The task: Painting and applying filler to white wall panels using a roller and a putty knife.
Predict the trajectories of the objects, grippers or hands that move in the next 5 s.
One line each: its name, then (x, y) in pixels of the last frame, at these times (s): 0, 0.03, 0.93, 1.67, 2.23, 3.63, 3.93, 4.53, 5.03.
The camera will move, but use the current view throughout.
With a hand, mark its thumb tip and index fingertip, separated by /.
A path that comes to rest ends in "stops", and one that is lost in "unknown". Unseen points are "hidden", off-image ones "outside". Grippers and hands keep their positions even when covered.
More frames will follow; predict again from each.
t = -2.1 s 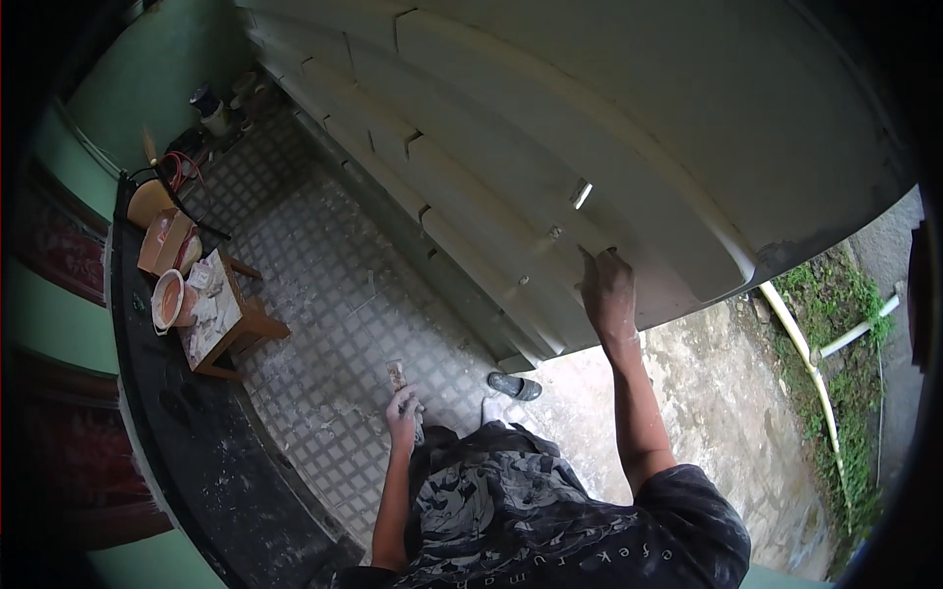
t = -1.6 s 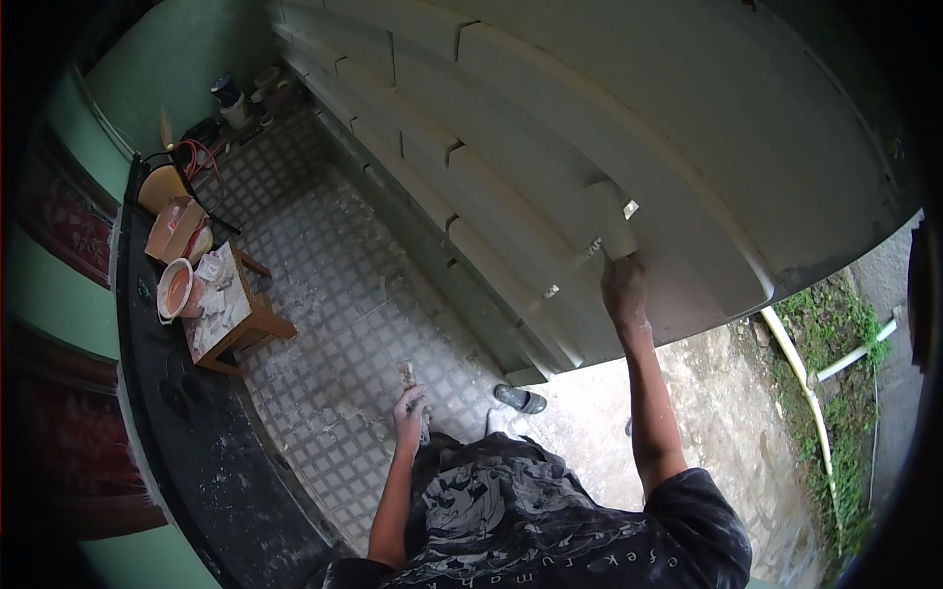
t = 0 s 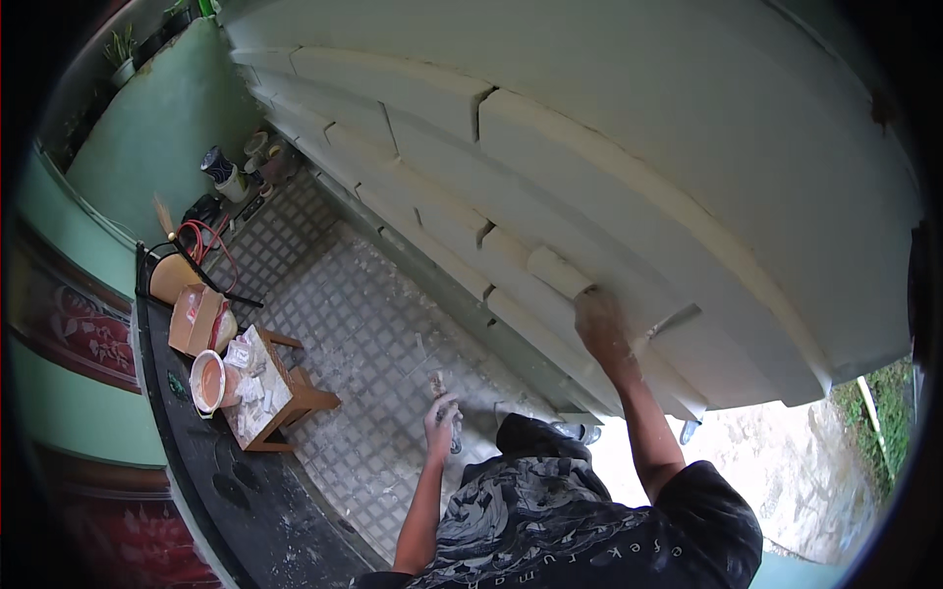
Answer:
white curled sandpaper strip: (561, 275) (560, 267) (505, 180) (444, 121) (403, 156) (410, 226) (404, 211) (387, 182) (363, 172)
narrow putty knife: (445, 403) (443, 397) (395, 365) (332, 341) (339, 320) (342, 292) (314, 307) (268, 298) (264, 272)
left hand: (454, 407)/(455, 397) (453, 403)/(454, 393) (406, 368)/(405, 358) (339, 345)/(340, 335) (346, 327)/(347, 317) (346, 295)/(349, 292) (321, 305)/(324, 303) (274, 295)/(276, 292) (270, 268)/(272, 267)
right hand: (590, 297)/(587, 295) (587, 295)/(584, 293) (507, 223)/(507, 216) (450, 160)/(445, 158) (421, 165)/(416, 163) (409, 238)/(415, 240) (402, 224)/(403, 223) (388, 193)/(393, 195) (360, 178)/(365, 182)

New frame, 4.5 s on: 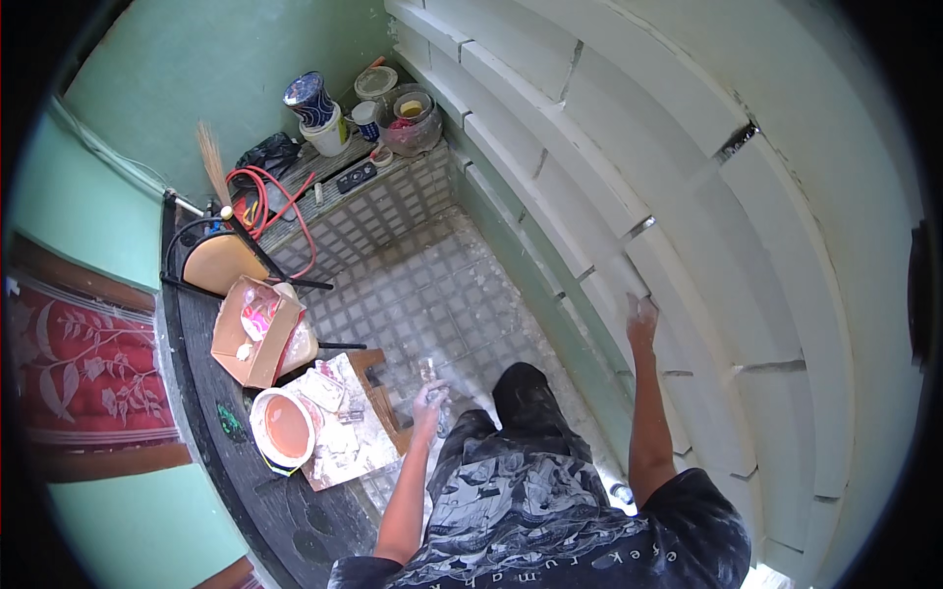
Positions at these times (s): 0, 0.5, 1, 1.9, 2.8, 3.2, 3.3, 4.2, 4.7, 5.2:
white curled sandpaper strip: (628, 280) (597, 244) (556, 207) (522, 163) (507, 141) (500, 126) (496, 128) (487, 106) (475, 100) (461, 96)
narrow putty knife: (433, 389) (424, 344) (429, 300) (402, 245) (380, 212) (370, 216) (361, 220) (352, 195) (356, 188) (360, 189)
left hand: (446, 390)/(445, 381) (437, 343)/(435, 335) (437, 307)/(435, 300) (417, 249)/(418, 243) (383, 219)/(387, 215) (371, 224)/(376, 218) (365, 227)/(370, 220) (357, 197)/(363, 194) stops
right hand: (628, 301)/(628, 301) (594, 254)/(595, 259) (552, 220)/(555, 224) (526, 172)/(531, 174) (510, 139)/(515, 144) (508, 123)/(507, 125) (501, 127)/(505, 132) (488, 111)/(492, 111) (477, 102)/(481, 104) (466, 95)/(469, 99)

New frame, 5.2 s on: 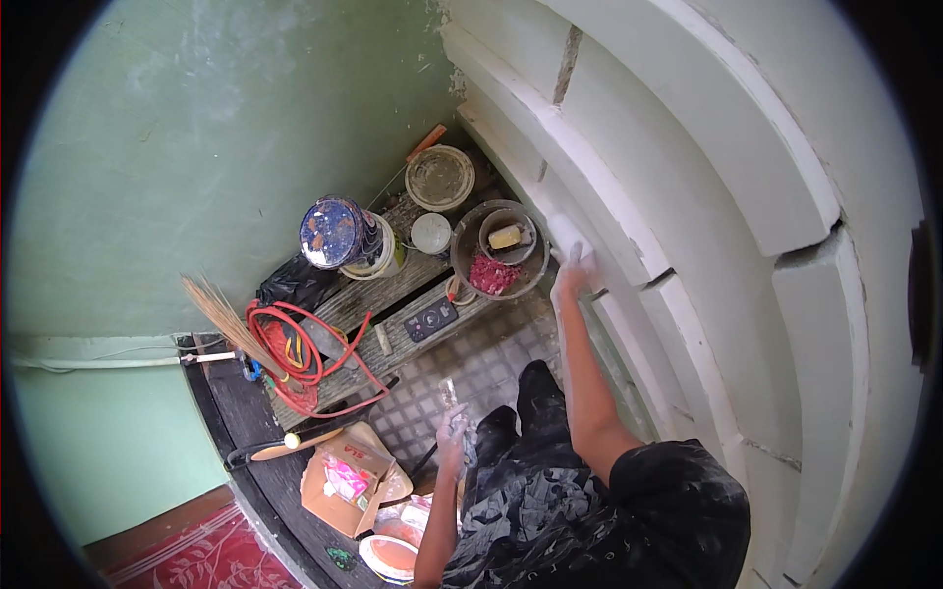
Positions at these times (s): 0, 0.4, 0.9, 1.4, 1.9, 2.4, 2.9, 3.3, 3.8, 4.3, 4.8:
white curled sandpaper strip: (569, 239) (556, 212) (548, 187) (530, 182) (508, 133) (487, 112) (471, 113) (466, 103) (477, 98) (449, 196) (415, 358)
narrow putty knife: (455, 409) (450, 409) (446, 407) (444, 416) (436, 425) (449, 427) (455, 432) (455, 432) (453, 429) (412, 331) (369, 351)
left hand: (463, 422)/(462, 409) (461, 416)/(460, 404) (456, 415)/(454, 403) (452, 426)/(450, 416) (447, 432)/(446, 422) (457, 431)/(455, 422) (462, 427)/(459, 418) (460, 432)/(457, 423) (460, 426)/(457, 418) (427, 337)/(420, 323) (398, 350)/(389, 342)
right hand: (579, 245)/(578, 241) (564, 218)/(568, 218) (547, 195)/(556, 194) (535, 177)/(536, 178) (514, 151)/(522, 152) (486, 117)/(494, 114) (476, 107)/(484, 108) (471, 100)/(477, 102) (478, 108)/(486, 111) (470, 192)/(460, 190) (445, 368)/(437, 361)

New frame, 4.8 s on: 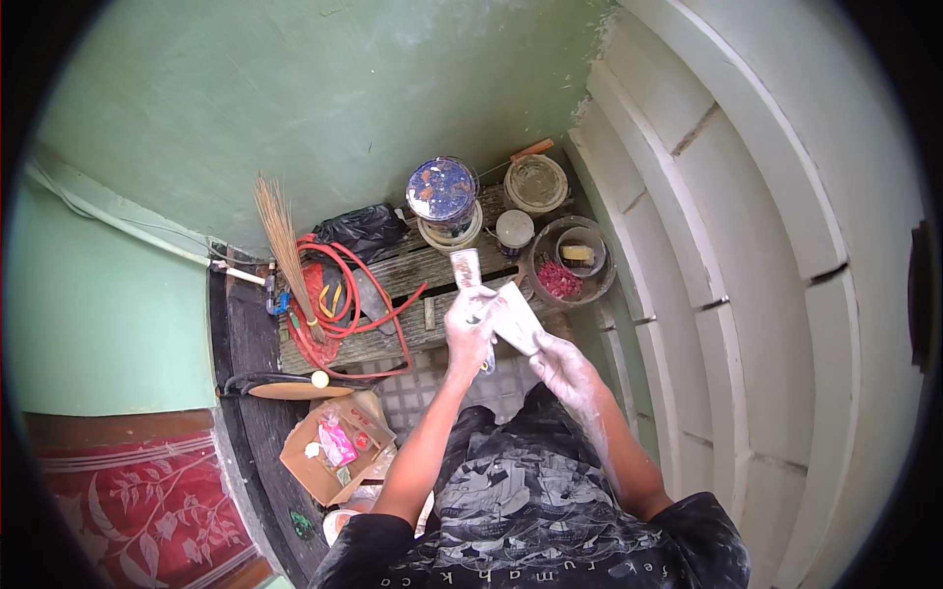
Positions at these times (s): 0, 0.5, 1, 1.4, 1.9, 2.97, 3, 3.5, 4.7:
white curled sandpaper strip: (514, 318) (508, 370) (535, 366) (507, 376) (541, 375) (579, 439) (580, 444) (602, 463) (636, 530)
narrow putty knife: (473, 299) (465, 324) (475, 357) (436, 376) (461, 402) (478, 389) (480, 391) (551, 432) (636, 509)
left hand: (503, 305)/(495, 296) (486, 343)/(483, 337) (486, 377)/(495, 361) (448, 394)/(452, 362) (474, 401)/(478, 392) (490, 404)/(483, 400) (493, 407)/(485, 401) (560, 445)/(568, 421) (643, 517)/(651, 495)
right hand: (540, 333)/(529, 327) (532, 365)/(528, 356) (575, 345)/(578, 340) (549, 340)/(556, 338) (621, 328)/(617, 329) (681, 467)/(680, 462) (680, 469)/(679, 464) (646, 492)/(660, 484) (640, 536)/(645, 519)

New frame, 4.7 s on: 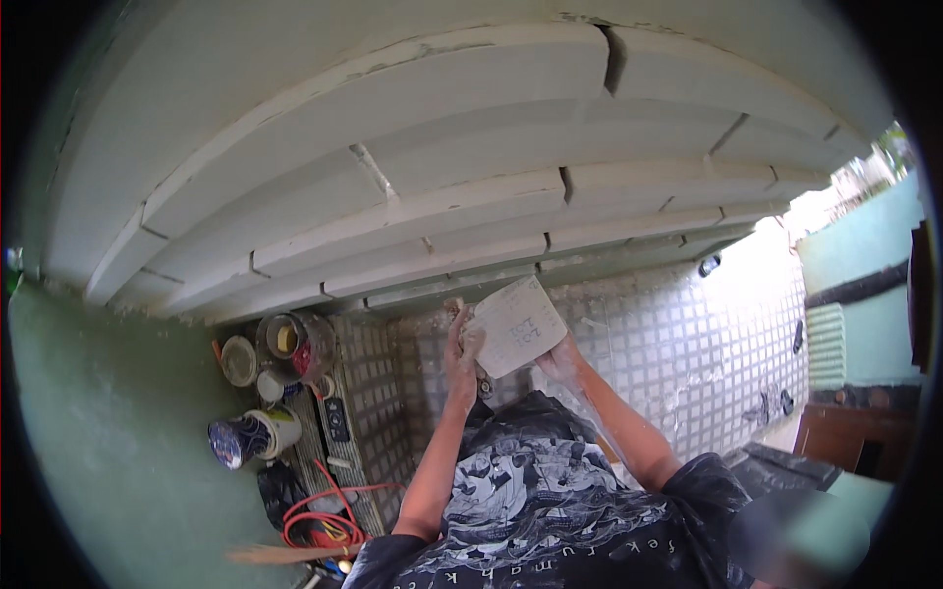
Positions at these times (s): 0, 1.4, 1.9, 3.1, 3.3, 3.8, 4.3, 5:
white curled sandpaper strip: (517, 325) (644, 379) (717, 368) (796, 188) (812, 189) (798, 191) (812, 196) (831, 195)
narrow putty knife: (467, 339) (593, 369) (611, 333) (734, 219) (739, 224) (743, 221) (727, 210) (697, 185)
left hand: (472, 334)/(464, 312) (603, 382)/(608, 349) (620, 338)/(619, 317) (741, 224)/(732, 209) (746, 230)/(735, 215) (756, 231)/(733, 209) (733, 216)/(734, 207) (701, 193)/(702, 184)
right hand: (538, 313)/(521, 303) (611, 396)/(620, 374) (720, 378)/(734, 355) (785, 202)/(784, 188) (790, 198)/(789, 180) (787, 198)/(786, 181) (794, 197)/(792, 183) (821, 202)/(815, 181)

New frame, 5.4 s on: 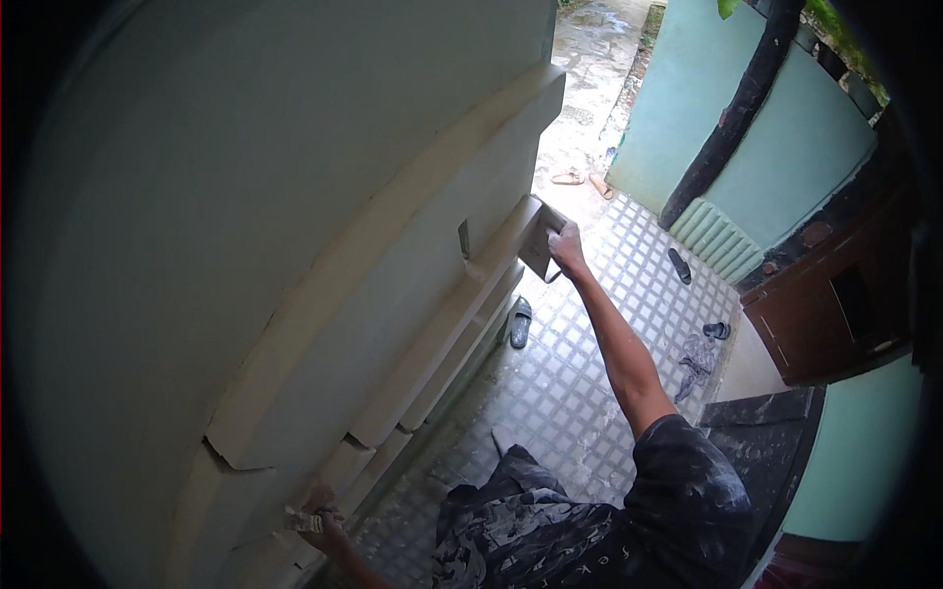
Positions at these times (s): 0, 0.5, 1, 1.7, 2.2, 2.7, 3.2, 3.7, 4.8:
white curled sandpaper strip: (541, 241) (545, 236) (519, 272) (478, 342) (444, 394) (421, 439) (448, 390) (528, 338) (522, 270)
narrow putty knife: (309, 520) (304, 520) (307, 519) (323, 509) (331, 505) (315, 499) (302, 499) (298, 500) (278, 508)
left hand: (323, 514)/(314, 501) (322, 513)/(312, 499) (324, 511)/(316, 499) (331, 504)/(336, 494) (338, 503)/(340, 496) (333, 509)/(344, 501) (329, 513)/(335, 508) (326, 509)/(328, 505) (306, 504)/(294, 497)
right hand: (553, 230)/(546, 213) (546, 234)/(542, 217) (524, 266)/(515, 256) (480, 332)/(475, 317) (438, 392)/(440, 371) (422, 437)/(424, 412) (408, 431)/(385, 415) (471, 348)/(452, 331) (499, 317)/(487, 304)

